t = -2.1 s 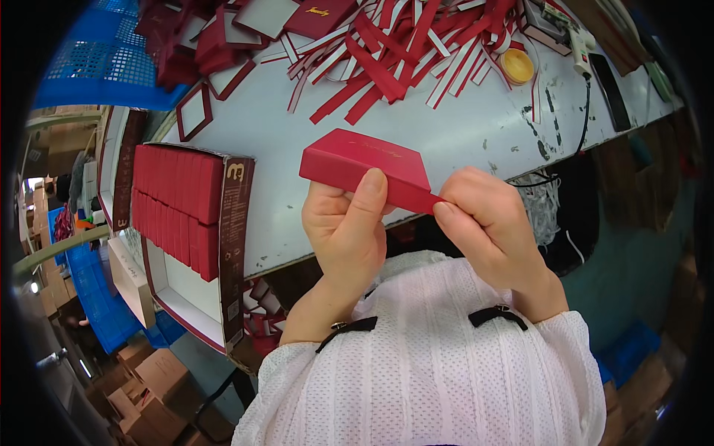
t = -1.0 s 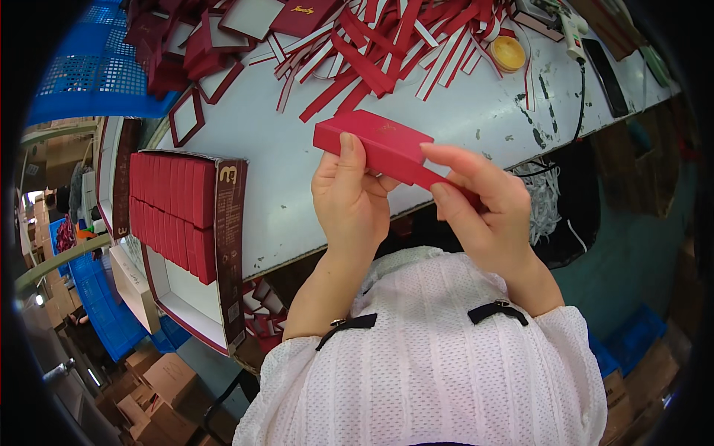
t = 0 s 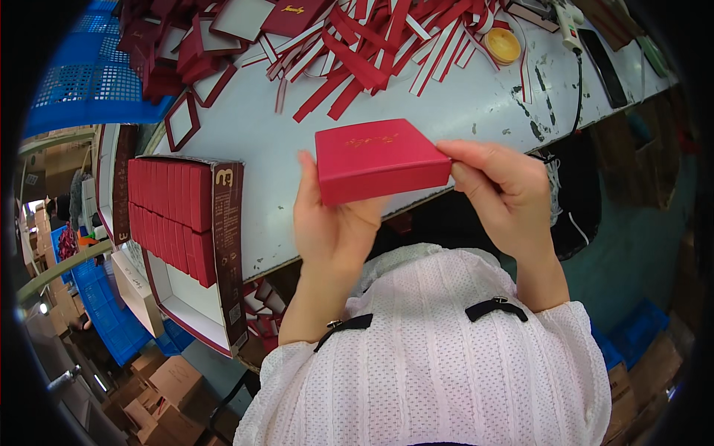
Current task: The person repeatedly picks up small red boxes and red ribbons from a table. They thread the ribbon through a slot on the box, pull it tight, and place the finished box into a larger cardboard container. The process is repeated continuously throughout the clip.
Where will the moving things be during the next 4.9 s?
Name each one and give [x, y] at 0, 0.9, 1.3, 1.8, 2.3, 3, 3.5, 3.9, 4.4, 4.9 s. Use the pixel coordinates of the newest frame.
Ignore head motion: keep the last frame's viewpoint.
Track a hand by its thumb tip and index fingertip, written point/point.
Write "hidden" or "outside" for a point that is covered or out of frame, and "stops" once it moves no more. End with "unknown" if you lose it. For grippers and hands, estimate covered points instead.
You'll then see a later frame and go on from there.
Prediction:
red jewelry box lid: [379, 159] [365, 152] [392, 169] [384, 179] [377, 221] [219, 303] [213, 304] stops
red ribbon strip: [390, 182] [409, 169] [430, 189] [417, 181] [381, 242] hidden hidden hidden hidden hidden
red ribbon strip: hidden hidden hidden hidden hidden [354, 46] [331, 57] [354, 146] [358, 254] [400, 237]
left hand: [307, 155]/[345, 138] [292, 166]/[322, 144] [351, 149]/[394, 131] [335, 156]/[377, 136] [372, 239]/[359, 229] [211, 310]/[220, 313] [184, 269]/[161, 259] [145, 247]/[153, 242] [336, 235]/[332, 225] [390, 192]/[387, 195]
right hand: [455, 171]/[447, 148] [474, 153]/[475, 119] [440, 179]/[465, 150] [420, 199]/[423, 146] [390, 103]/[396, 75] [385, 81]/[374, 62] [374, 96]/[359, 86] [424, 141]/[413, 134] [357, 194]/[350, 167] [399, 174]/[386, 168]

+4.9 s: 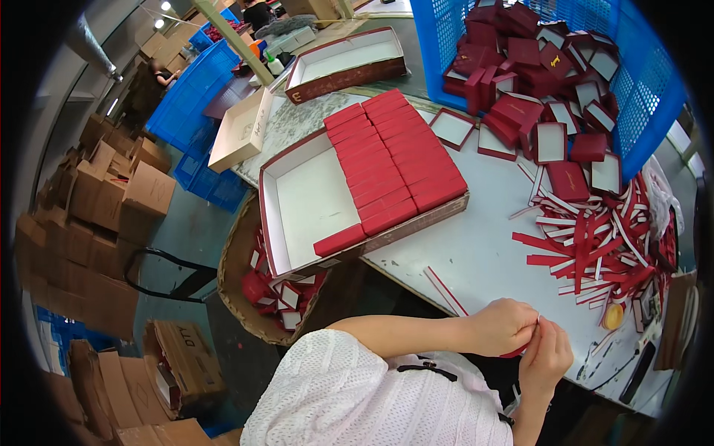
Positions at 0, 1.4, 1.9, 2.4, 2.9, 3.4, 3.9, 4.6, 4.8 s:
red jewelry box lid: [496, 142] [496, 142] [518, 175] [550, 279] [542, 306] [543, 312] [541, 305] [539, 314] [545, 299]
red ribbon strip: [508, 352] [551, 393] [578, 425] [579, 336] [544, 336] [543, 342] [544, 349] [540, 332] [549, 339]
left hand: [531, 329]/[525, 328] [545, 199]/[541, 178] [502, 185]/[498, 176] [522, 251]/[543, 269] [539, 299]/[552, 299] [538, 302]/[553, 305] [542, 309]/[549, 302] [515, 279]/[535, 288] [541, 294]/[553, 292]
right hand: [542, 326]/[544, 319] [619, 431]/[604, 433] [569, 425]/[557, 430] [566, 336]/[564, 334] [543, 350]/[539, 360] [541, 354]/[538, 369] [541, 355]/[539, 358] [559, 348]/[565, 334] [552, 350]/[561, 337]

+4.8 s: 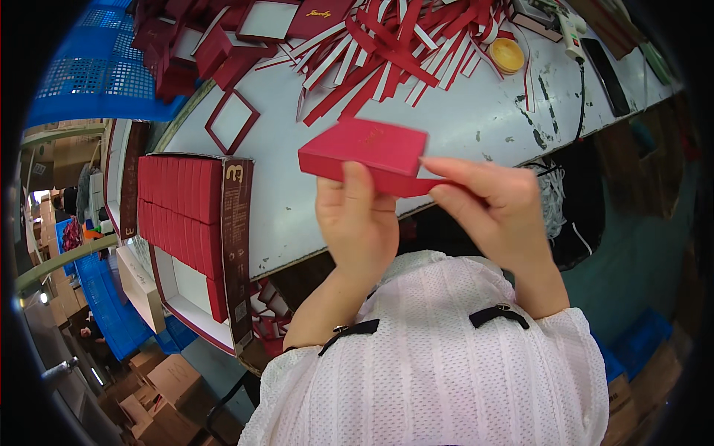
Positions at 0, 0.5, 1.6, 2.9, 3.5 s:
red jewelry box lid: [364, 155] [384, 166] [378, 163] [380, 220] [207, 302]
red ribbon strip: [419, 186] [393, 185] [421, 171] [383, 228] hidden
left hand: [338, 167]/[360, 139] [299, 171]/[328, 149] [310, 170]/[334, 152] [385, 225]/[372, 200] [193, 327]/[200, 322]
right hand: [445, 188]/[436, 165] [460, 170]/[449, 150] [487, 159]/[490, 126] [392, 167]/[395, 180] [414, 72]/[420, 68]

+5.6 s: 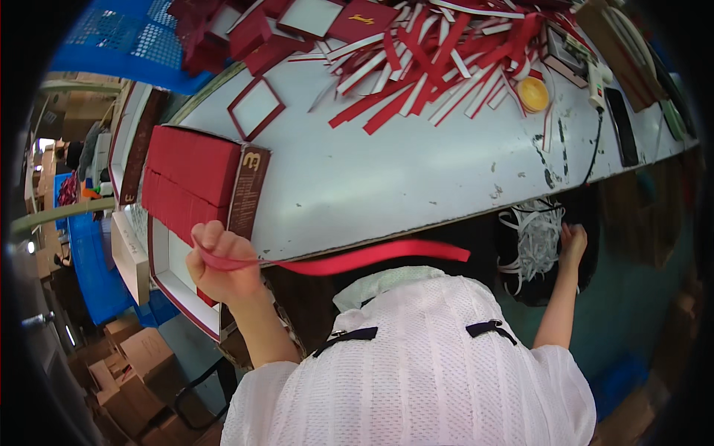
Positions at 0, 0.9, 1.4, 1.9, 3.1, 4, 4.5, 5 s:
red jewelry box lid: [255, 108] [284, 95] [392, 169] [399, 166] [380, 181] [394, 190] [388, 174] [390, 174]
red ribbon strip: [329, 264] [484, 283] [477, 161] [487, 152] [423, 217] [406, 201] [435, 204] [418, 191]
left hand: [194, 250]/[197, 244] [306, 110]/[291, 115] [333, 188]/[372, 173] [419, 248]/[406, 184] [382, 191]/[381, 166] [333, 185]/[357, 169] [360, 171]/[386, 161] [328, 167]/[357, 159]
right hand: [575, 225]/[574, 221] [522, 255]/[506, 270] [457, 172]/[463, 158] [457, 168]/[474, 161] [445, 228]/[453, 233] [464, 197]/[452, 182] [454, 215]/[455, 188] [474, 183]/[467, 165]

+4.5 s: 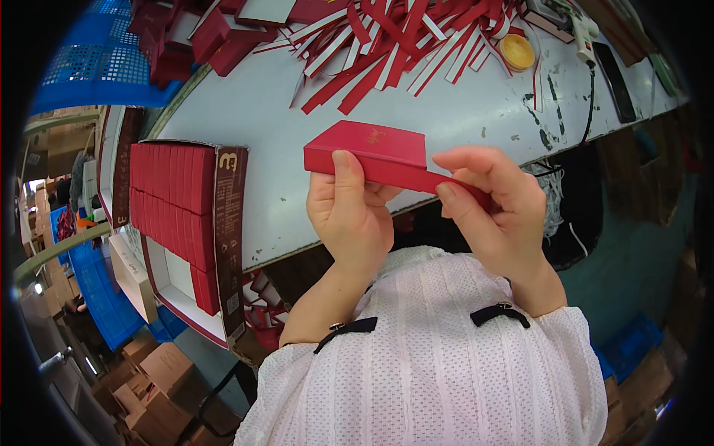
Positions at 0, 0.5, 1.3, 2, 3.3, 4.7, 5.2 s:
red jewelry box lid: [367, 153] [367, 155] [378, 148] [385, 162] [399, 198] [184, 291] hidden
red ribbon strip: [424, 181] [403, 167] [398, 163] [443, 205] [394, 199] hidden hidden
red ribbon strip: hidden hidden hidden hidden hidden [279, 139] [423, 177]
left hand: [334, 154]/[363, 139] [300, 155]/[329, 141] [312, 147]/[341, 132] [330, 155]/[368, 136] [354, 177]/[361, 145] [243, 236]/[241, 229] [384, 179]/[391, 201]
right hand: [446, 190]/[444, 160] [466, 152]/[455, 133] [463, 153]/[460, 134] [474, 171]/[484, 135] [388, 193]/[396, 216] [327, 146]/[311, 142] [400, 223]/[389, 214]

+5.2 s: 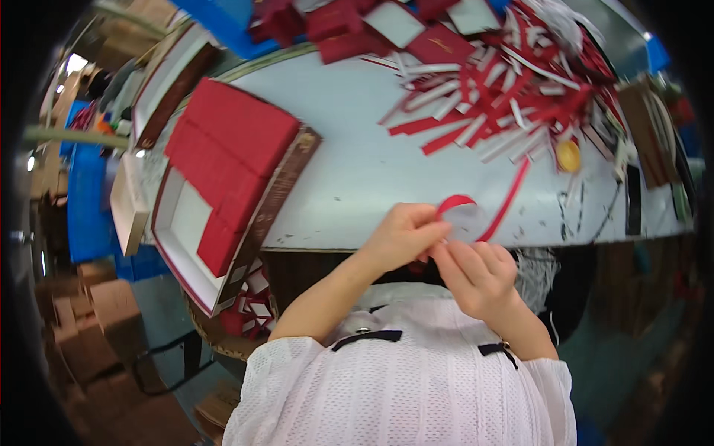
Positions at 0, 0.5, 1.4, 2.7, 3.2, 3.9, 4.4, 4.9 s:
red jewelry box lid: hidden hidden hidden [376, 33] [427, 107] [452, 183] [462, 198] [456, 186]
red ribbon strip: [480, 229] [472, 235] [479, 234] [561, 312] [520, 277] [536, 224] [481, 233] [480, 227]
left hand: [446, 218]/[442, 238] [469, 272]/[471, 277] [470, 229]/[478, 231] [402, 50]/[411, 31] [370, 80]/[406, 89] [444, 217]/[455, 185] [457, 237]/[475, 197] [462, 204]/[467, 183]
right hand: [450, 257]/[449, 247] [471, 232]/[465, 233] [491, 235]/[496, 226] [621, 321]/[598, 321] [517, 246]/[502, 253] [531, 208]/[520, 207] [492, 246]/[500, 262] [492, 243]/[494, 251]

